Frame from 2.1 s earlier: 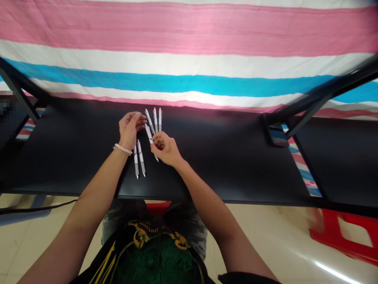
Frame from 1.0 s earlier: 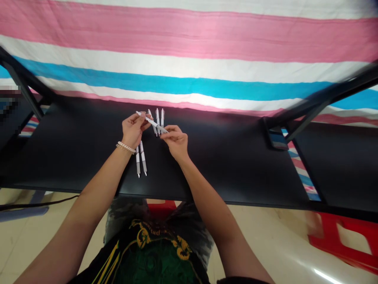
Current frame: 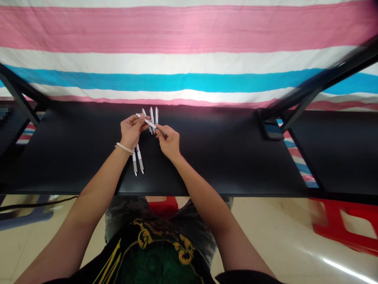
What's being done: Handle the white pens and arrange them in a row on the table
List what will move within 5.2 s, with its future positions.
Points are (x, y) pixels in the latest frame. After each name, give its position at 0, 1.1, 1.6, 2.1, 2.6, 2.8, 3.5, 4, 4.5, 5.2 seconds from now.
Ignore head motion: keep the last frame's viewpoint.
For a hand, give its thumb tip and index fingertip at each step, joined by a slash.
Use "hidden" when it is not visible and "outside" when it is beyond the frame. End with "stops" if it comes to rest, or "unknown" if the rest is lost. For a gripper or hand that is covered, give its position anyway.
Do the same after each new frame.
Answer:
white pen with gray grip: (151, 125) (148, 122) (141, 118) (151, 123) (150, 123) (150, 123) (150, 125) (146, 122) (146, 122) (129, 131)
left hand: (145, 114)/(145, 116) (144, 113)/(144, 116) (133, 109)/(134, 114) (144, 114)/(144, 116) (144, 113)/(144, 116) (144, 114)/(144, 116) (144, 115)/(143, 110) (142, 113)/(139, 110) (143, 113)/(141, 111) (120, 108)/(124, 123)
right hand: (156, 129)/(153, 125) (157, 127)/(158, 120) (163, 126)/(158, 124) (159, 130)/(158, 124) (159, 128)/(164, 120) (159, 127)/(166, 120) (159, 130)/(164, 124) (160, 127)/(165, 122) (158, 128)/(160, 126) (155, 128)/(155, 132)

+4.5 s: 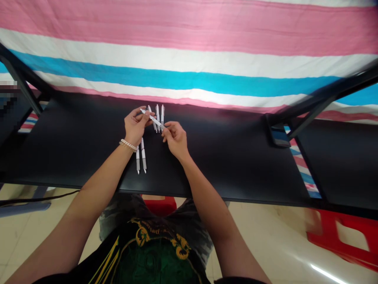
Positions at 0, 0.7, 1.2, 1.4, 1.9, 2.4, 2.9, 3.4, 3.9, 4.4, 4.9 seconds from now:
white pen with gray grip: (155, 120) (138, 129) (136, 128) (134, 122) (152, 113) stops
white pen with gray grip: (144, 155) (144, 155) (144, 155) (144, 155) (144, 155) (146, 154) (152, 139) (155, 127) (157, 123) stops
left hand: (150, 110)/(147, 108) (127, 103)/(129, 119) (121, 104)/(128, 117) (114, 103)/(128, 110) (119, 101)/(131, 99) (127, 104)/(132, 109) (135, 109)/(135, 112) (151, 111)/(150, 113) (151, 111)/(151, 115) (154, 113)/(154, 118) (152, 111)/(152, 116)
right hand: (164, 126)/(166, 125) (162, 126)/(160, 130) (161, 127)/(160, 131) (160, 127)/(160, 131) (157, 133)/(158, 133) (144, 160)/(146, 158) (153, 145)/(152, 140) (160, 130)/(159, 129) (165, 129)/(162, 126) (169, 124)/(168, 124) (165, 127)/(166, 122)

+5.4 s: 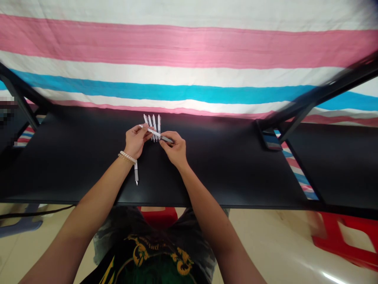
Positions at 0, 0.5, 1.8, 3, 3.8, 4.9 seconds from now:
left hand: (149, 123)/(149, 126) (140, 118)/(140, 124) (149, 122)/(149, 127) (151, 123)/(150, 128) stops

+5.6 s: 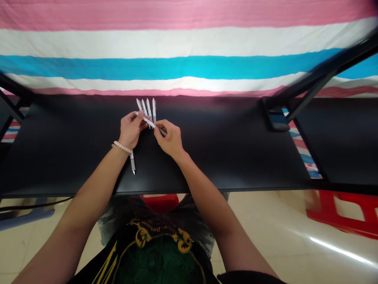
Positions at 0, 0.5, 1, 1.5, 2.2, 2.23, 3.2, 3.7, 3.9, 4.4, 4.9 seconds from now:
white pen with gray grip: (151, 124) (151, 122) (151, 122) (145, 117) (142, 116) (142, 116) (127, 123) (125, 126) (124, 124) (125, 116) (137, 114)
white pen with gray grip: (132, 159) (132, 159) (132, 159) (132, 159) (132, 159) (132, 159) (132, 159) (132, 159) (132, 159) (132, 159) (138, 144)
left hand: (145, 109)/(144, 116) (145, 109)/(145, 115) (145, 109)/(145, 113) (135, 104)/(136, 109) (132, 103)/(134, 108) (132, 103)/(134, 108) (117, 98)/(123, 109) (110, 101)/(113, 116) (109, 101)/(113, 115) (93, 97)/(118, 96) (109, 97)/(119, 100)
right hand: (156, 128)/(154, 127) (155, 122)/(155, 125) (156, 119)/(157, 122) (154, 122)/(155, 122) (153, 123)/(154, 122) (154, 122)/(154, 122) (152, 124)/(151, 130) (155, 121)/(153, 130) (155, 121)/(153, 130) (141, 142)/(142, 142) (140, 153)/(142, 153)

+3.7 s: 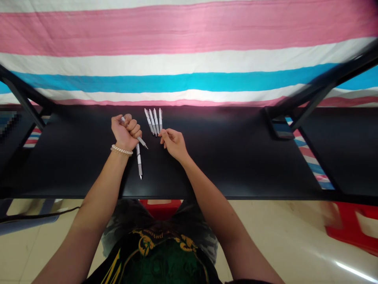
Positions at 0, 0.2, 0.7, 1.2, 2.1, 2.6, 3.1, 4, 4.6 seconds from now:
white pen with gray grip: (135, 133) (134, 132) (136, 124) (145, 122) stops
white pen with gray grip: (139, 160) (139, 160) (139, 160) (148, 150) (151, 126) stops
left hand: (122, 111)/(125, 124) (122, 111)/(124, 124) (109, 108)/(129, 107) (122, 108)/(130, 110) (145, 114)/(146, 116) stops
right hand: (162, 129)/(159, 137) (162, 129)/(160, 137) (149, 149)/(150, 148) (148, 159)/(149, 158) (161, 132)/(162, 144) (161, 133)/(159, 131) (159, 133)/(158, 130) stops

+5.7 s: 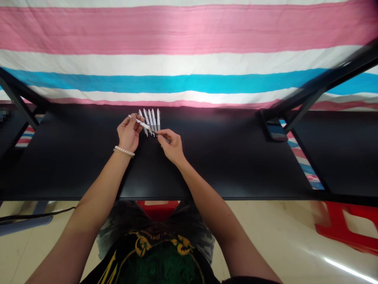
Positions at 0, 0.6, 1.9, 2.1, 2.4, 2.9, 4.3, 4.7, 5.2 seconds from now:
white pen with gray grip: (146, 126) (150, 129) (150, 131) (151, 132) (151, 132) stops
left hand: (136, 112)/(137, 115) (142, 114)/(142, 117) (145, 116)/(145, 118) (146, 117)/(146, 119) (146, 117)/(146, 119) (147, 117)/(147, 119) (148, 117)/(148, 122) stops

